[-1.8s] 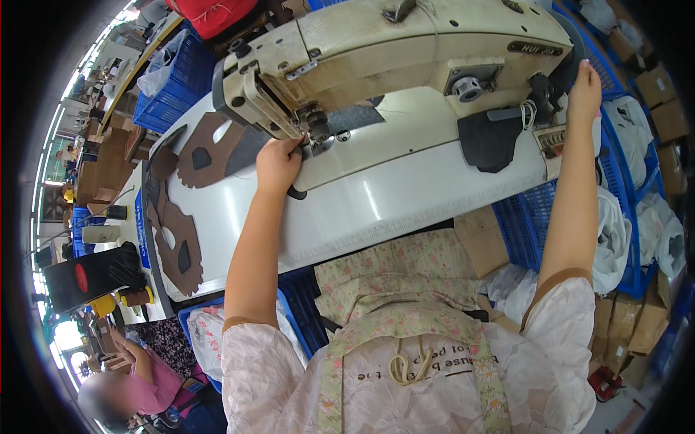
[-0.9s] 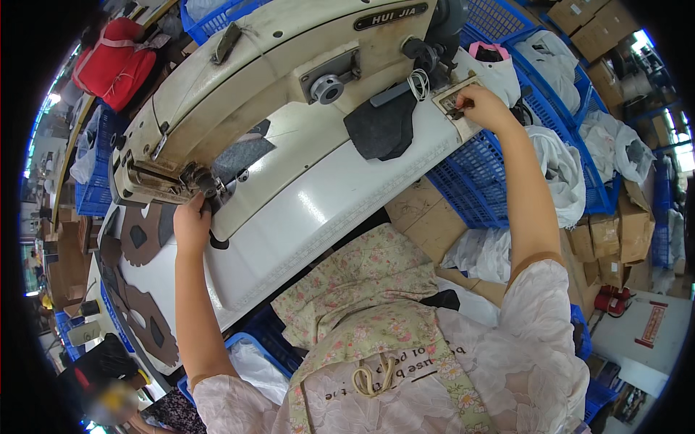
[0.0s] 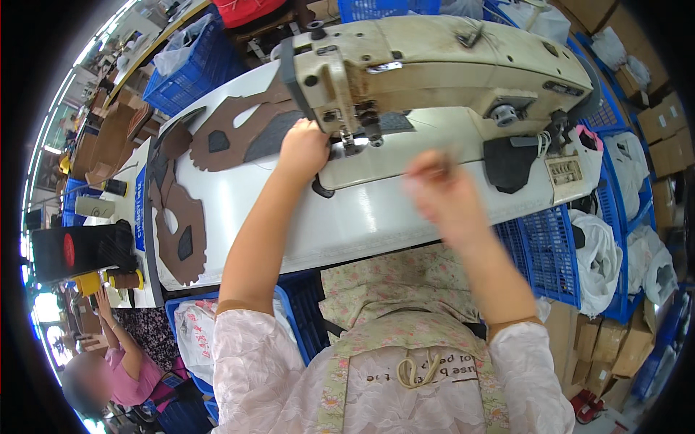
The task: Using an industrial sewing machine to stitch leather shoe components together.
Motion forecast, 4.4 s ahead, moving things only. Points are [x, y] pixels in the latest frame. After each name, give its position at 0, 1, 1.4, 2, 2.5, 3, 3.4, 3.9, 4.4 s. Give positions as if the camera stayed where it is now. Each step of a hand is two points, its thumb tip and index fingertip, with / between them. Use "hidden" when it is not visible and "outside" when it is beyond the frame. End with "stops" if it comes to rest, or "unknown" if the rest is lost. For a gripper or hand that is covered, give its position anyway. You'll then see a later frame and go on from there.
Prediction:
brown and black leather shoe upper: [266, 122] [270, 101] [270, 95] [265, 97] [231, 92] [133, 51] [116, 262] [193, 297] [205, 304]
orange thread snips: [434, 168] [334, 200] [325, 152] [327, 143] [342, 236] [361, 257] [352, 266] [315, 346] [269, 334]
left hand: [324, 142]/[330, 133] [315, 122]/[323, 104] [306, 119]/[309, 96] [306, 120]/[307, 97] [266, 58]/[264, 51] unknown
right hand: [409, 184]/[408, 174] [328, 217]/[333, 185] [331, 135]/[317, 142] [335, 121]/[322, 126] [345, 218]/[330, 222] [357, 240]/[334, 236] [341, 269]/[307, 227] [323, 332]/[295, 305] [282, 336]/[263, 313]

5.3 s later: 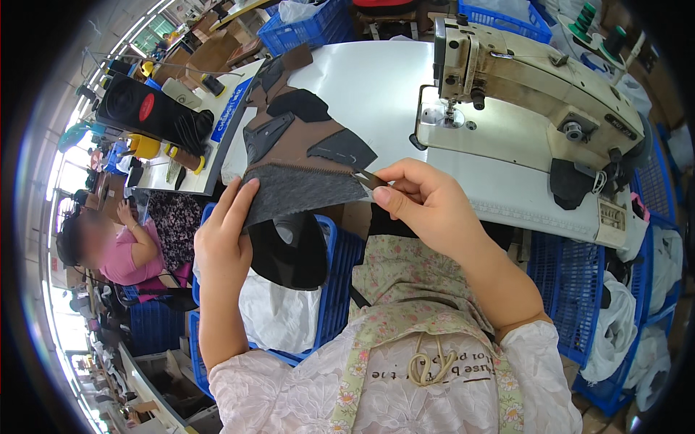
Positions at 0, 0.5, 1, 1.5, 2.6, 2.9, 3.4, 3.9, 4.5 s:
brown and black leather shoe upper: [293, 168] [292, 172] [244, 230] [256, 255] [257, 253] [258, 248] [242, 266] [190, 402] hidden
orange thread snips: [376, 184] [372, 181] [305, 267] [312, 289] [304, 298] [303, 289] [310, 329] [315, 316] [324, 293]
left hand: [233, 232]/[254, 181] [235, 230]/[254, 180] [221, 170]/[229, 139] [215, 176]/[223, 147] [215, 173]/[221, 156] [211, 169]/[216, 157] [189, 199]/[188, 171] [160, 389]/[152, 375] [224, 207]/[207, 194]
right hand: [376, 193]/[372, 189] [374, 195]/[372, 188] [327, 274]/[316, 249] [328, 298]/[317, 277] [341, 294]/[318, 281] [340, 290]/[322, 276] [343, 323]/[321, 313] [341, 311]/[315, 299] [344, 300]/[331, 283]

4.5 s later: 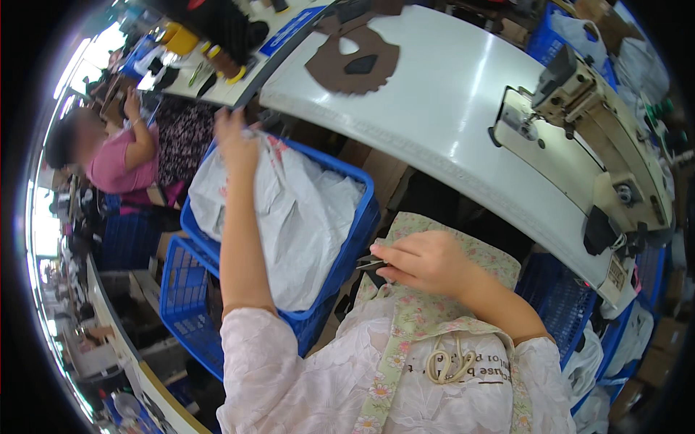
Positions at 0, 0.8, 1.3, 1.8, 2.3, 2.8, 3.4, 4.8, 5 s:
brown and black leather shoe upper: [356, 38] [427, 79] [476, 100] [481, 106] [514, 112] [525, 159] [540, 176] [513, 166] [515, 166]
orange thread snips: [374, 261] [612, 271] [617, 277] stops
black fabric patch: [598, 231] [598, 231] [596, 231] [598, 240] [480, 178] [378, 121] [444, 160] [485, 140] [478, 133]
left hand: [251, 129]/[238, 108] [404, 139]/[386, 111] [436, 162]/[423, 133] [438, 168]/[428, 141] [469, 164]/[463, 154] [392, 104]/[400, 86] [448, 149]/[440, 133] [500, 139]/[509, 123] [497, 129]/[498, 114]
right hand: [384, 273]/[378, 251] [611, 276]/[614, 265] [592, 232]/[588, 251] [599, 243]/[590, 249] [475, 191]/[479, 198] [463, 194]/[473, 183] [503, 200]/[535, 189] [515, 207]/[547, 196] [516, 205]/[548, 195]

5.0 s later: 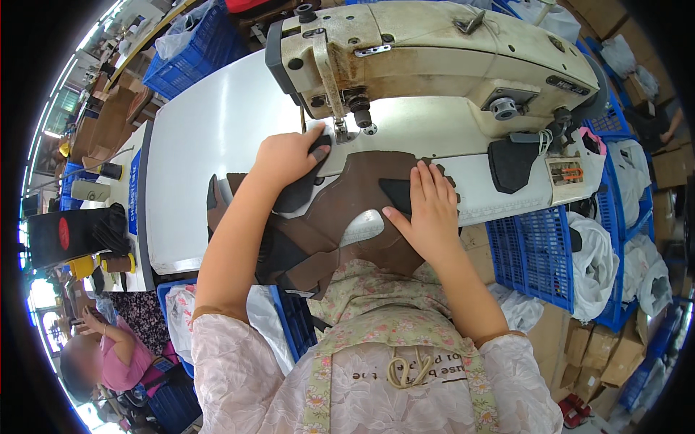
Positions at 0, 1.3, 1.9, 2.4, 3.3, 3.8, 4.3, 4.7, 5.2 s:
black fabric patch: [301, 179] [312, 169] [311, 166] [312, 160] [310, 152] stops
left hand: [323, 149]/[318, 129] [320, 177]/[328, 158] [317, 178]/[331, 158] [318, 169]/[332, 152] [314, 161]/[329, 142] stops
right hand: [389, 210]/[419, 170] [389, 193]/[415, 153] [358, 186]/[362, 153] [359, 178]/[363, 145] [355, 170]/[362, 143] stops

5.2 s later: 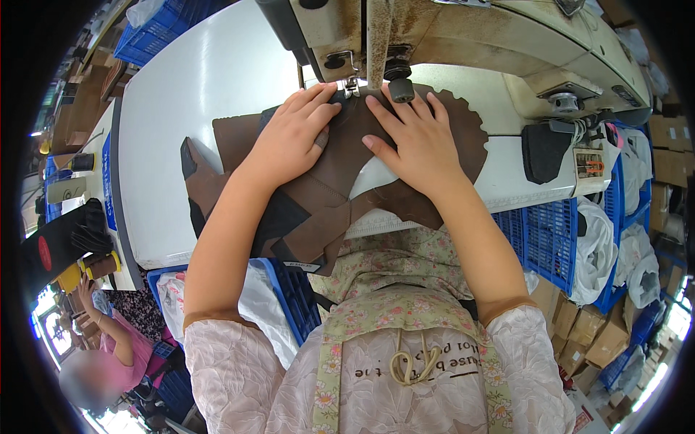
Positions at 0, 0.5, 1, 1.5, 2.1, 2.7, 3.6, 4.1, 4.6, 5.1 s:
brown and black leather shoe upper: [330, 178] [331, 176] [341, 173] [348, 175] [353, 172] [362, 172] [376, 165] stops
black fabric patch: [308, 117] [307, 113] [304, 118] [305, 117] [311, 110] [315, 107] [322, 102] [325, 106] [322, 109] [319, 104]
left hand: [312, 128]/[336, 104] [311, 132]/[334, 107] [301, 154]/[331, 120] [315, 151]/[338, 115] [324, 154]/[338, 118] [321, 167]/[335, 121] [352, 148]/[351, 109] [345, 152]/[353, 132] [336, 155]/[356, 131] [342, 139]/[353, 127]
right hand: [368, 139]/[377, 105] [365, 151]/[377, 110] [370, 144]/[378, 103] [377, 133]/[381, 95] [383, 117]/[384, 83] [379, 135]/[375, 104] [394, 106]/[384, 86] [393, 161]/[384, 136] [397, 167]/[386, 139] [394, 152]/[383, 126]

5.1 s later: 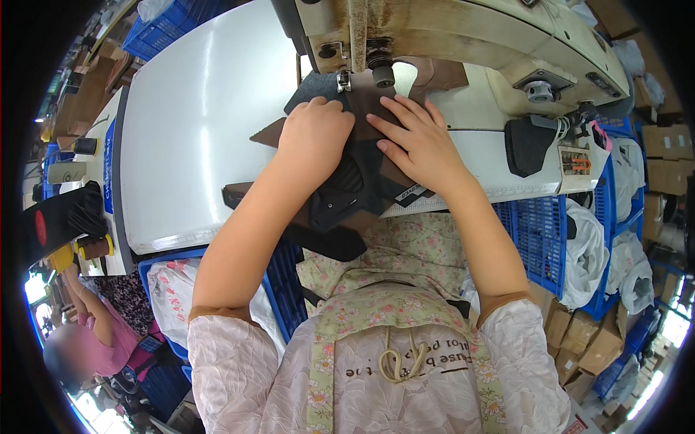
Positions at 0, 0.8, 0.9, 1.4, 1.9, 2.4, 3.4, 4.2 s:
brown and black leather shoe upper: [361, 154] [354, 148] [354, 147] [348, 141] [346, 135] [348, 129] [345, 136] [342, 125]
black fabric patch: [315, 98] [315, 96] [315, 95] [312, 86] [311, 81] [311, 88] [313, 89] [316, 97]
left hand: [334, 131]/[345, 120] [326, 154]/[327, 128] [329, 153]/[328, 124] [327, 135]/[320, 111] [321, 126]/[321, 103] [329, 138]/[317, 115] [320, 160]/[326, 119] [333, 116]/[320, 96]
right hand: [382, 144]/[373, 120] [381, 166]/[377, 137] [378, 168]/[375, 136] [365, 158]/[367, 124] [363, 148]/[366, 115] [356, 134]/[375, 106] [323, 167]/[351, 113] [335, 151]/[342, 133]

